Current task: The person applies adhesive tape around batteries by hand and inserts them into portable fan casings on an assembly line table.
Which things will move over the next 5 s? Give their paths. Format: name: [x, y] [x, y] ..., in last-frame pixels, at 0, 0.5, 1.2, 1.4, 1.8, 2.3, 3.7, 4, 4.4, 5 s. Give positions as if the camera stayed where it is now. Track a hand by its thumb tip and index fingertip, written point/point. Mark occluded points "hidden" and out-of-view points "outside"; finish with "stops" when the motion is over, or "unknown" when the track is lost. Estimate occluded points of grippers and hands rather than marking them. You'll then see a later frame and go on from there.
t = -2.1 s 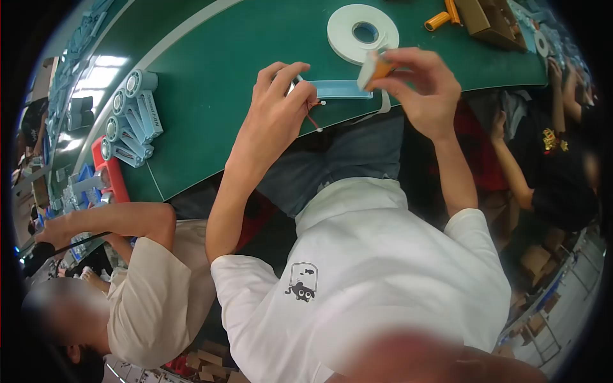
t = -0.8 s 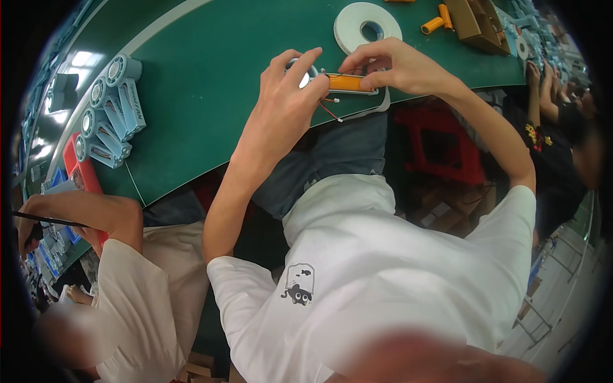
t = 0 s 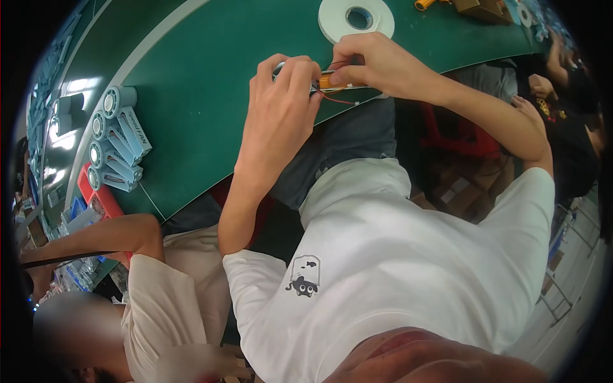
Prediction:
white tape roll: [356, 18] [356, 18] [356, 18] [348, 22] [284, 49] [225, 73] [258, 56] [365, 15] [408, 14] [408, 14]
light blue fan casing: [317, 79] [301, 15] outside stops
orange battery: [330, 81] [320, 8] outside stops
orange battery: [424, 4] [424, 4] [448, 31] [437, 36] [406, 44] [343, 136] [343, 32] [504, 12] [470, 35] [425, 19]
left hand: [320, 95]/[317, 83] [274, 38]/[264, 21] [352, 39]/[386, 14] [337, 60]/[363, 30] [312, 85]/[305, 48] [253, 97]/[209, 74] [300, 94]/[290, 49] [364, 57]/[374, 22] unknown
right hand: [338, 78]/[343, 72] [438, 10]/[441, 1] [441, 40]/[467, 10] [431, 43]/[454, 12] [405, 46]/[410, 20] [342, 146]/[319, 112] [346, 25]/[348, 7] [509, 15]/[516, 14] [477, 37]/[484, 31] [431, 19]/[439, 7]

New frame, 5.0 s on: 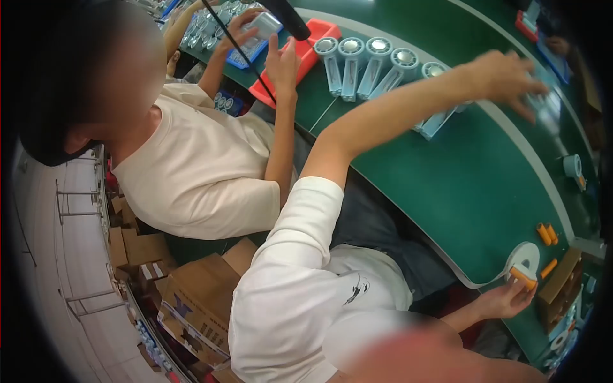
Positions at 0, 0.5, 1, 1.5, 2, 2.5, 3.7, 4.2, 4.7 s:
orange battery: [523, 278] [512, 278] [461, 254] [453, 257] [476, 268] [463, 237] hidden [452, 237] [452, 249]
light blue fan casing: [544, 103] [480, 211] [462, 229] [464, 231] [459, 234] [459, 230] [452, 232] [453, 235] [451, 243]
light blue fan casing: [536, 77] [476, 181] [471, 215] stops
left hand: [532, 124]/[542, 95] [448, 212]/[477, 216] [441, 213]/[466, 221] [446, 217]/[454, 218] [449, 232]/[452, 231] [446, 231]/[451, 231] [441, 239]/[446, 237] [441, 241]/[445, 240] [439, 243]/[445, 244]
right hand: [525, 281]/[534, 282] [514, 278]/[530, 278] [462, 260]/[483, 246] [448, 265]/[465, 254] [472, 272]/[494, 265] [465, 252]/[469, 244] [451, 248]/[456, 243] [456, 241]/[476, 241] [504, 291]/[505, 289]

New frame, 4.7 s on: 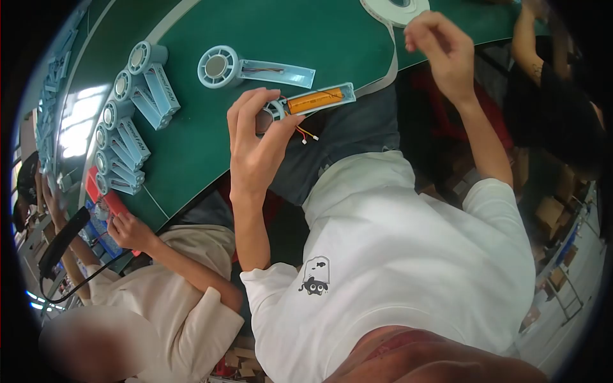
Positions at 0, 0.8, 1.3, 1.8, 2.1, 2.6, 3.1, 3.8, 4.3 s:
white tape roll: [395, 5] [395, 5] [395, 5] outside [265, 3] [153, 65] [204, 60] [213, 44] [382, 1]
orange battery: [315, 100] outside outside hidden hidden hidden hidden hidden hidden
orange battery: hidden hidden outside [454, 19] [344, 66] [282, 187] [251, 72] [290, 10] [512, 5]
light blue fan casing: [299, 104] outside outside hidden hidden hidden hidden hidden hidden
right hand: [410, 35]/[408, 32] outside outside [463, 12]/outside [371, 44]/[327, 6] [307, 165]/[263, 123] [263, 58]/[256, 10] [300, 10]/outside [514, 9]/[527, 9]

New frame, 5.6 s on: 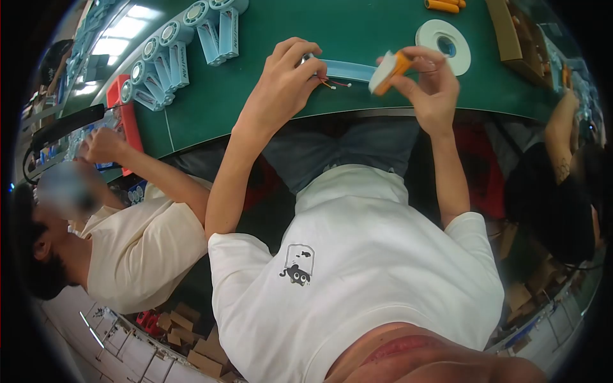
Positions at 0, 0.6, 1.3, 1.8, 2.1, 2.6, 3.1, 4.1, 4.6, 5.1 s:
white tape roll: [443, 47] [443, 47] [443, 47] [443, 47] [443, 47] [443, 47] [443, 47] [443, 47] [441, 50] [271, 30]
orange battery: [393, 73] [339, 67] [345, 69] [348, 74] outside outside outside hidden hidden hidden
orange battery: [442, 6] [442, 6] [442, 6] [442, 6] [442, 6] outside [467, 12] [481, 42] [482, 48] [368, 156]
light blue fan casing: [328, 69] [328, 69] [330, 68] [331, 71] outside outside outside hidden hidden hidden
light blue fan casing: hidden hidden hidden hidden hidden hidden outside [301, 10] [295, 6] [295, 6]
left hand: [319, 78]/[320, 71] [316, 77]/[317, 71] [319, 78]/[318, 72] [321, 82]/[324, 75] outside outside [405, 5]/outside [295, 31]/[278, 15] [408, 54]/[443, 52] [304, 66]/[260, 27]
right hand: [383, 87]/[388, 59] [343, 70]/[335, 59] [353, 71]/[354, 61] [470, 29]/[449, 22] [495, 62]/[488, 55] [444, 5]/[451, 1] [470, 7]/outside [471, 44]/[490, 39] [484, 46]/[493, 38] [369, 165]/[362, 132]

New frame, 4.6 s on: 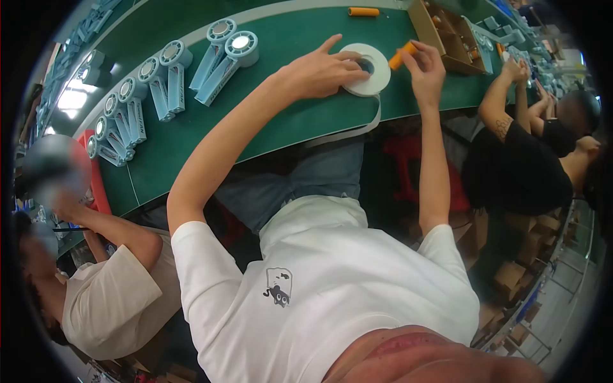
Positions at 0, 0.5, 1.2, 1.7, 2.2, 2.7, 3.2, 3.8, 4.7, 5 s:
white tape roll: [364, 69] [210, 81] [237, 89] [275, 102] [330, 70] stops
orange battery: [402, 56] [300, 180] [277, 109] [442, 59] [415, 82] [317, 122] [313, 127] [287, 98] [283, 105] [315, 21]
light blue fan casing: [230, 63] [230, 63] [230, 63] [230, 63] [228, 63] [276, 95] [278, 103] [260, 108] [268, 105] [294, 23]
left hand: [334, 80]/[365, 70] [240, 110]/[199, 81] [243, 128]/[251, 107] [290, 135]/[294, 110] [230, 112]/[218, 98] [270, 123]/[276, 102] [263, 120]/[267, 111] [260, 122]/[262, 115] [259, 121]/[264, 113] [275, 37]/[278, 16]
right hand: [403, 53]/[411, 43] [305, 185]/[293, 157] [273, 109]/[280, 89] [447, 65]/[451, 63] [418, 80]/[431, 74] [319, 122]/[322, 97] [312, 137]/[309, 116] [296, 108]/[291, 93] [285, 106]/[291, 94] [373, 16]/[382, 3]

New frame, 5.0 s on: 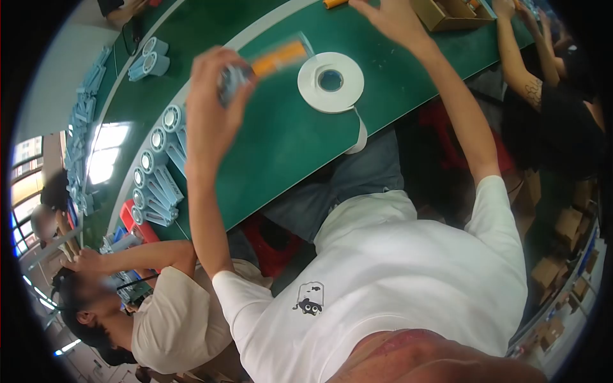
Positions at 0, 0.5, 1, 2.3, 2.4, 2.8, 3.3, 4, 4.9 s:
white tape roll: [330, 81] [330, 81] [293, 98] [261, 145] [251, 144] [253, 138] [243, 133] [255, 133] [378, 48]
orange battery: [278, 58] outside stops
orange battery: [335, 3] [384, 24] [376, 61] [341, 120] [335, 179] [342, 180] [315, 128] [302, 120] [433, 43]
light blue fan casing: [259, 69] outside stops
pair of light blue fan casings: [149, 60] [149, 60] [149, 60] hidden hidden hidden hidden hidden outside
left hand: [251, 83]/[242, 63] [291, 41]/[291, 10] [307, 130]/[303, 106] [286, 170]/[253, 166] [279, 164]/[242, 161] [275, 165]/[239, 150] [271, 163]/[235, 149] [279, 160]/[247, 139] outside
right hand: [345, 8]/outside [386, 19]/[383, 6] [380, 58]/[381, 42] [336, 114]/[312, 93] [343, 171]/[319, 146] [339, 194]/[329, 171] [310, 141]/[303, 119] [296, 122]/[302, 105] [442, 42]/[448, 37]

